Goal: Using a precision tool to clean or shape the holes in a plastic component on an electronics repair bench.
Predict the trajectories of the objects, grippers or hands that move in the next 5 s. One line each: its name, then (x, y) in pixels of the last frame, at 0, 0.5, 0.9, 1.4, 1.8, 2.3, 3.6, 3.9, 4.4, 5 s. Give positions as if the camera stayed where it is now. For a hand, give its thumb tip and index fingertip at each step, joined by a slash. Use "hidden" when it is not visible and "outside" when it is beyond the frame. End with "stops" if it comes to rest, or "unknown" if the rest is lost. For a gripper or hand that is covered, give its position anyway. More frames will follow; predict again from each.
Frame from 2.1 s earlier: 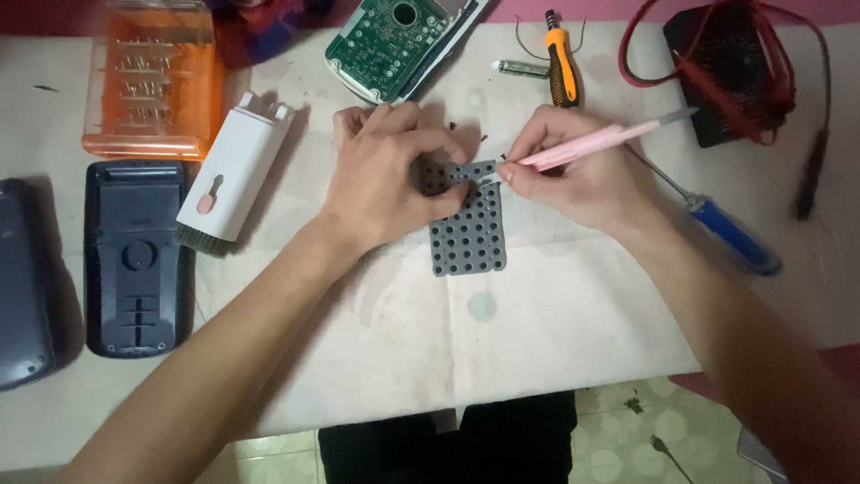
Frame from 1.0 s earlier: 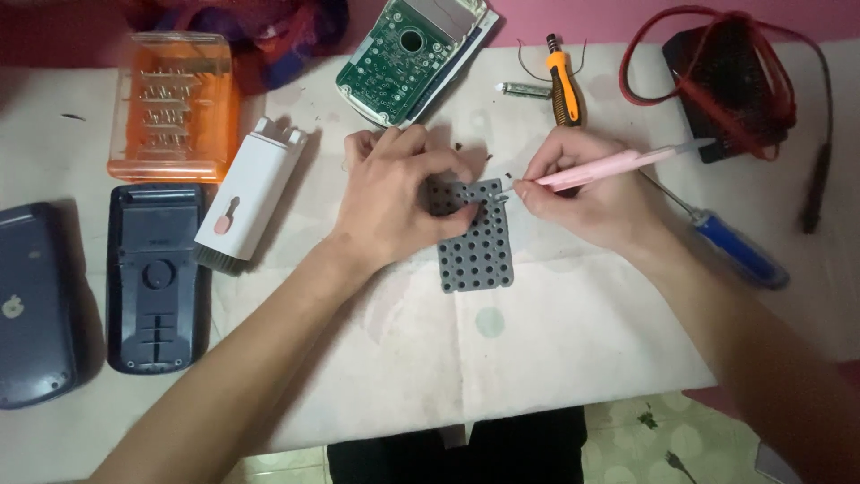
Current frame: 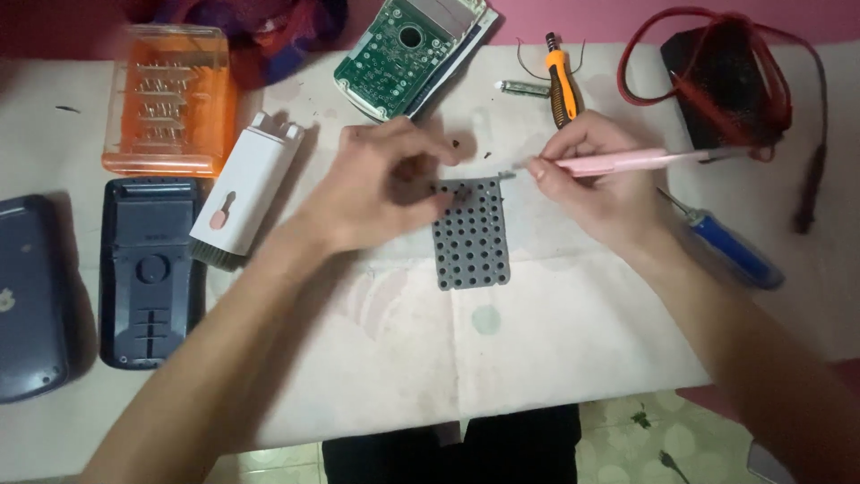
pink pen-shaped precision tool: (611, 163) (559, 203) (564, 179) (546, 190) (541, 197) (534, 200) (548, 190) (549, 191) (532, 194) (516, 197)
left hand: (444, 208)/(454, 172) (434, 232)/(447, 180) (427, 217)/(439, 174) (431, 182)/(431, 174) (436, 187)/(430, 184) (434, 186)/(429, 186) (435, 189)/(427, 186) (434, 187)/(428, 182) (436, 190)/(428, 185) (438, 196)/(431, 186)
right hand: (534, 166)/(544, 155) (478, 225)/(485, 201) (489, 193)/(498, 178) (470, 205)/(476, 191) (467, 214)/(473, 201) (464, 211)/(468, 201) (476, 210)/(480, 198) (476, 211)/(481, 199) (469, 210)/(473, 198) (461, 210)/(470, 200)

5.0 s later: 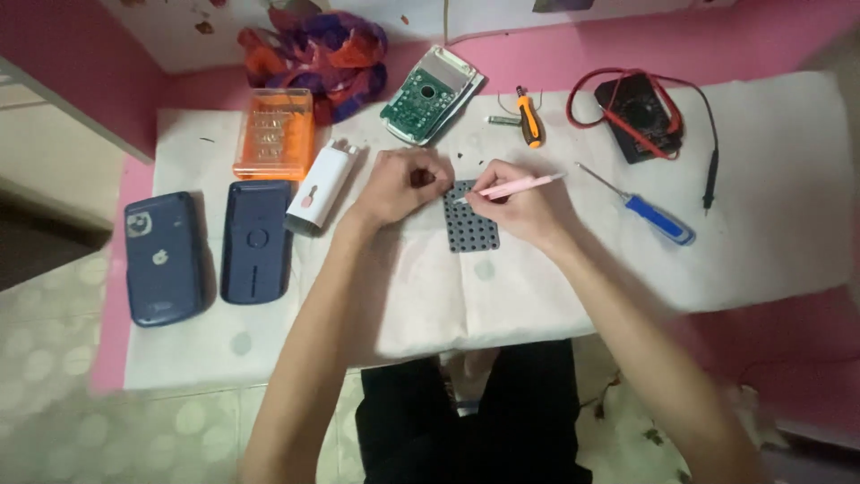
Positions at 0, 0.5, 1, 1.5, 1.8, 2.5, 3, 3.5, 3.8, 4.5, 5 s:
pink pen-shaped precision tool: (509, 188) (519, 188) (524, 183) (524, 184) (527, 185) (524, 186) (527, 186) (539, 182) (534, 183) (534, 184) (546, 181)
left hand: (454, 186)/(449, 180) (455, 184)/(451, 180) (458, 186)/(454, 180) (452, 180)/(449, 187) (453, 180)/(449, 189) (451, 180)/(446, 187) (453, 179)/(449, 184) (453, 178)/(450, 184) (454, 179)/(447, 183) (452, 177)/(450, 181) (465, 179)/(465, 172)
right hand: (470, 199)/(477, 192) (478, 197)/(484, 189) (478, 191)/(483, 185) (476, 192)/(488, 194) (476, 194)/(488, 197) (475, 193)/(487, 198) (476, 194)/(487, 197) (489, 186)/(502, 190) (486, 187)/(496, 194) (485, 187)/(498, 193) (495, 185)/(507, 190)

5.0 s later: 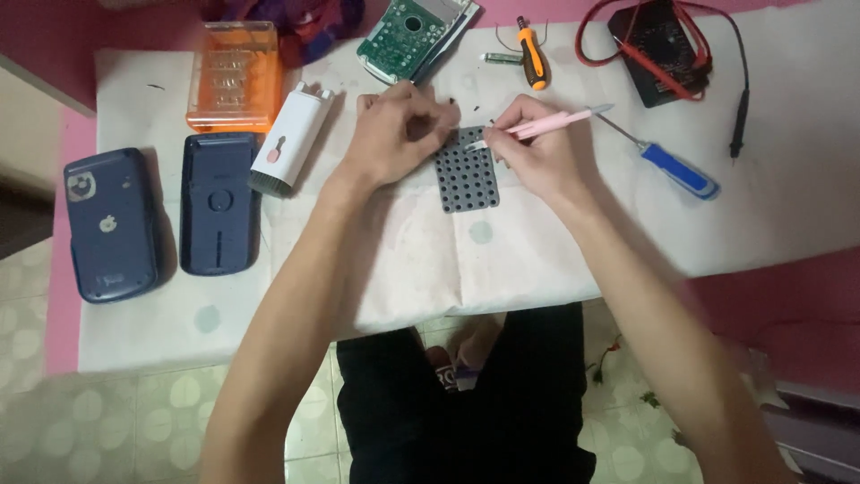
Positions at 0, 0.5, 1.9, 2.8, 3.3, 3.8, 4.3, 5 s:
left hand: (450, 128)/(450, 122) (446, 140)/(446, 133) (449, 130)/(446, 136) (448, 126)/(440, 137) (446, 125)/(441, 136) (460, 131)/(454, 125) (472, 147)/(466, 138) (473, 132)/(472, 127)

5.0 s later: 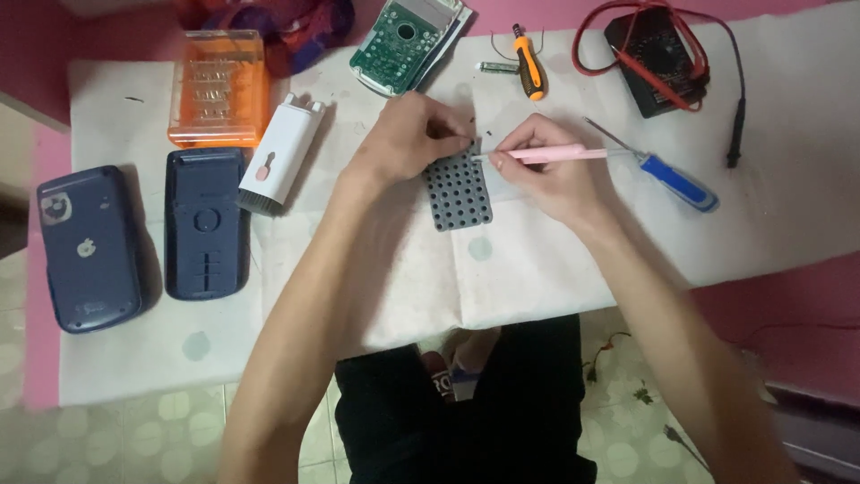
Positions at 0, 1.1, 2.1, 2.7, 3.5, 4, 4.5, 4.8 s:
right hand: (492, 159)/(498, 149) (486, 166)/(495, 162) (488, 166)/(497, 166) (505, 160)/(506, 152) (502, 157)/(505, 149) (502, 157)/(507, 150) (503, 156)/(509, 154) (500, 166)/(504, 160)

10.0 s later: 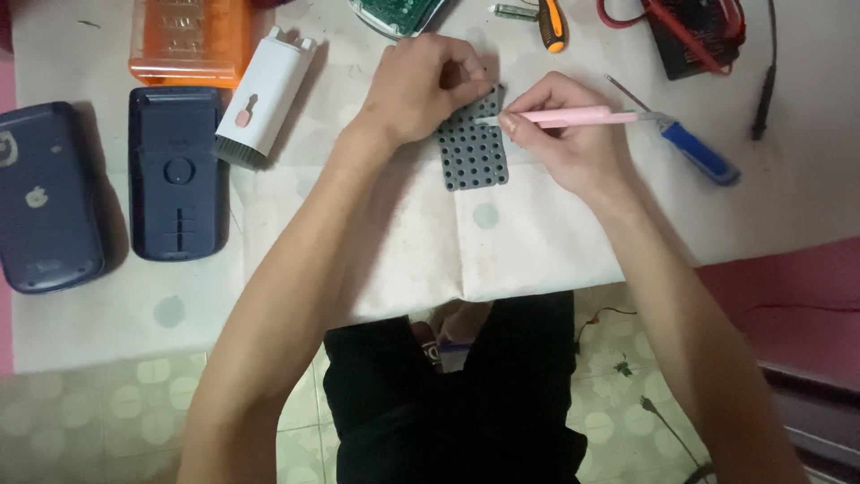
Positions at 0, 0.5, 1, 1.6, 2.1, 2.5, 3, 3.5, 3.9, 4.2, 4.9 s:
pink pen-shaped precision tool: (566, 117) (563, 120) (560, 122) (563, 120) (561, 119) (566, 118) (568, 116) (568, 116) (570, 113) (565, 114) (573, 94)
left hand: (484, 84)/(478, 89) (485, 85)/(474, 89) (485, 86)/(477, 93) (479, 88)/(475, 93) (480, 84)/(472, 94) (483, 85)/(473, 94) (484, 86)/(476, 94) (485, 88)/(472, 95) (483, 88)/(475, 93) (484, 86)/(472, 94) (480, 77)/(499, 66)
right hand: (503, 119)/(513, 120) (501, 123)/(511, 123) (497, 124)/(507, 123) (498, 125)/(507, 125) (498, 125)/(506, 126) (502, 120)/(510, 121) (501, 119)/(512, 122) (500, 120)/(511, 125) (505, 112)/(510, 116) (501, 117)/(508, 120) (514, 106)/(520, 102)

